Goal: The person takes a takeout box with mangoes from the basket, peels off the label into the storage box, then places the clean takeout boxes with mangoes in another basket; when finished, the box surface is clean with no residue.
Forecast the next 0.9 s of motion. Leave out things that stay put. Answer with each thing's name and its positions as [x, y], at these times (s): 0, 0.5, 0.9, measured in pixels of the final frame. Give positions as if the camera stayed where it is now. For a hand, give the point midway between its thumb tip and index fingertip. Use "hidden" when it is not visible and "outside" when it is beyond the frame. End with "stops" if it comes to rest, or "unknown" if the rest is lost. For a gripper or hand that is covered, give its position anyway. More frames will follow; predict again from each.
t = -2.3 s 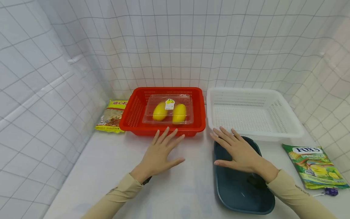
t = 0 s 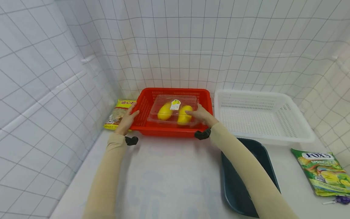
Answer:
clear plastic takeout box with two mangoes: [174, 111] [180, 106] [191, 98]
white and yellow mango label sticker: [175, 105] [181, 100] [192, 91]
right hand: [185, 108] [193, 100] [207, 93]

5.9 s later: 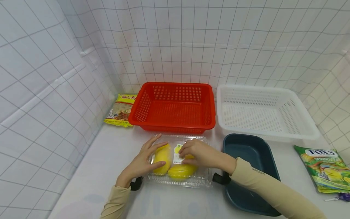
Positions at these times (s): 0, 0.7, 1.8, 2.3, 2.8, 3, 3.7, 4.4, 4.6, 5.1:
white and yellow mango label sticker: [178, 155] [178, 151] [225, 134] [241, 151] [241, 163] [241, 166] [243, 169] stops
right hand: [176, 161] [174, 157] [223, 136] [237, 153] [237, 168] [237, 170] [240, 172] [275, 124] [296, 105] [295, 109]

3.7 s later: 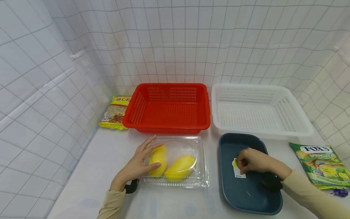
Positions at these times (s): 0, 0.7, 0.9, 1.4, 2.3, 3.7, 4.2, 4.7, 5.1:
clear plastic takeout box with two mangoes: [174, 161] [175, 161] [175, 161] [175, 161] [175, 161] [178, 154] [197, 111] [230, 92] [246, 100]
right hand: [236, 172] [269, 122] [290, 102] [290, 106] stops

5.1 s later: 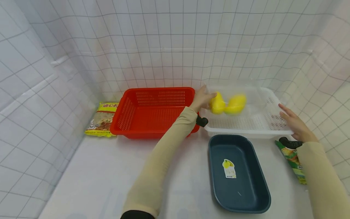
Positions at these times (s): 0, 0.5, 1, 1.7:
clear plastic takeout box with two mangoes: [232, 102] [237, 111] stops
left hand: [205, 89] [211, 98] [209, 101] [206, 102]

